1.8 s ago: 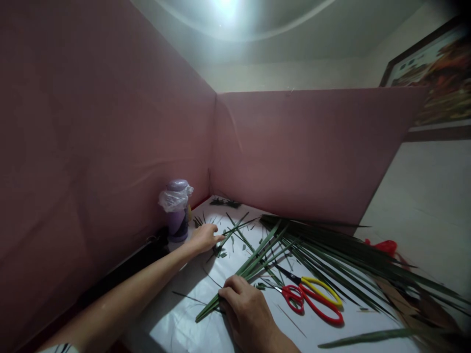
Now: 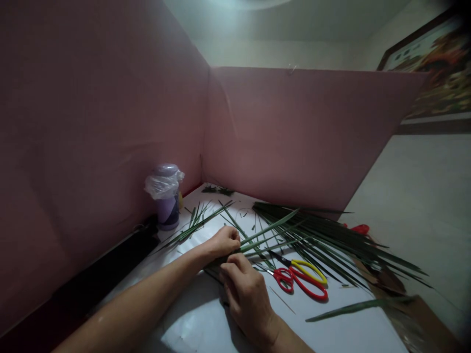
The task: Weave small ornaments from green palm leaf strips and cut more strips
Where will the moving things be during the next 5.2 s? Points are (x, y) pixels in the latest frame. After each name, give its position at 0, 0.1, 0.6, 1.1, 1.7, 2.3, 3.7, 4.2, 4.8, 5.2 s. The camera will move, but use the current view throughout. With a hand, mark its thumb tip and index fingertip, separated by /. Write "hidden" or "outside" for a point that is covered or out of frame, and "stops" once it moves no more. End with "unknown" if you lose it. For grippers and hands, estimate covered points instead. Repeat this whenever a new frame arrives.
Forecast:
three-bladed green palm leaf: (239, 249) (239, 244) (246, 242) (248, 245) (247, 245) (251, 244) (254, 266) (249, 245) (246, 243) (248, 248)
left hand: (236, 246)/(239, 246) (237, 240)/(239, 238) (249, 241)/(243, 235) (254, 244)/(247, 243) (252, 243)/(246, 239) (257, 248)/(249, 243) (260, 277)/(254, 266) (256, 246)/(249, 241) (253, 241)/(248, 237) (255, 248)/(250, 247)
right hand: (228, 275)/(221, 276) (237, 263)/(235, 272) (247, 246)/(248, 251) (252, 245)/(253, 246) (251, 246)/(254, 242) (260, 236)/(262, 236) (320, 229)/(327, 230) (257, 238)/(257, 240) (251, 245)/(255, 250) (251, 247)/(254, 247)

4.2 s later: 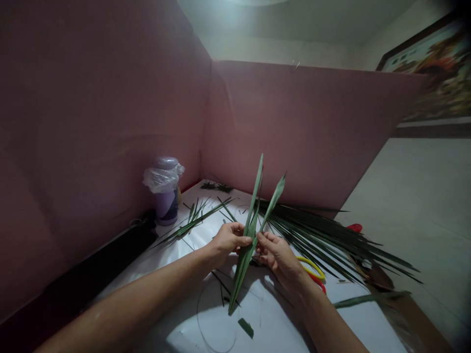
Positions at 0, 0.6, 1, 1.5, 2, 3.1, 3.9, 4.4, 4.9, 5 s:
right hand: (258, 233)/(257, 236) (251, 240)/(256, 245) stops

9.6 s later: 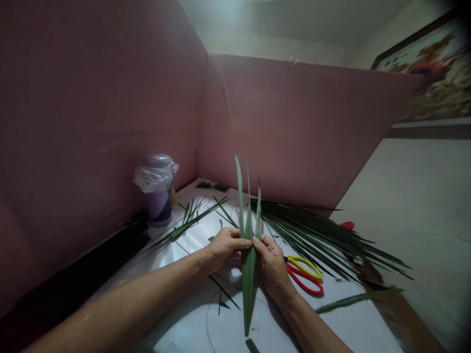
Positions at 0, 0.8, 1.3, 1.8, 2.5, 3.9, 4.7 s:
three-bladed green palm leaf: (248, 243) (250, 243) (251, 243) (250, 242) (248, 240) (245, 237) (236, 222)
left hand: (254, 244)/(255, 243) (255, 242)/(253, 241) (255, 242)/(252, 241) (253, 237)/(251, 238) (255, 245)/(249, 241) (253, 240)/(246, 243) (240, 230)/(236, 233)
right hand: (254, 238)/(251, 239) (256, 236)/(254, 237) (256, 237)/(257, 239) (262, 233)/(264, 239) (254, 237)/(254, 241) (253, 238)/(250, 239) (266, 233)/(268, 237)

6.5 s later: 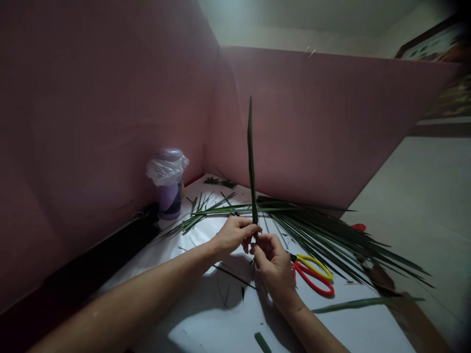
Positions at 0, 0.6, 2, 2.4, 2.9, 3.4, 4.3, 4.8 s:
single green palm leaf blade: (255, 208) (247, 204) (244, 200) (239, 196) (229, 190) (260, 188) (251, 205) (258, 211)
left hand: (265, 227)/(262, 236) (258, 221)/(256, 229) (253, 217)/(247, 223) (245, 214)/(243, 217) (238, 206)/(237, 210) (254, 226)/(256, 233) (260, 224)/(254, 231) (267, 236)/(260, 241)
right hand: (253, 244)/(256, 243) (254, 242)/(253, 239) (250, 254)/(253, 242) (286, 234)/(284, 242) (297, 228)/(306, 238) (301, 215)/(308, 218) (252, 244)/(254, 257) (259, 250)/(260, 266)

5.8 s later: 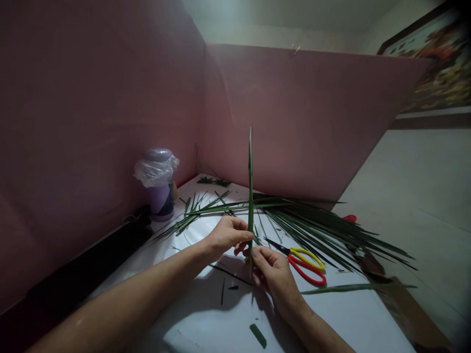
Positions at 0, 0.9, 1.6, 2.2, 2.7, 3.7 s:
single green palm leaf blade: (251, 216) (270, 246) (268, 246) (271, 239) (278, 233) (267, 236)
left hand: (258, 236)/(250, 240) (265, 274)/(255, 269) (260, 264)/(262, 273) (267, 254)/(263, 264) (268, 247)/(263, 260) (263, 233)/(257, 248)
right hand: (251, 248)/(249, 263) (275, 231)/(272, 240) (275, 234)/(277, 245) (273, 237)/(270, 233) (273, 236)/(271, 237) (265, 237)/(270, 250)

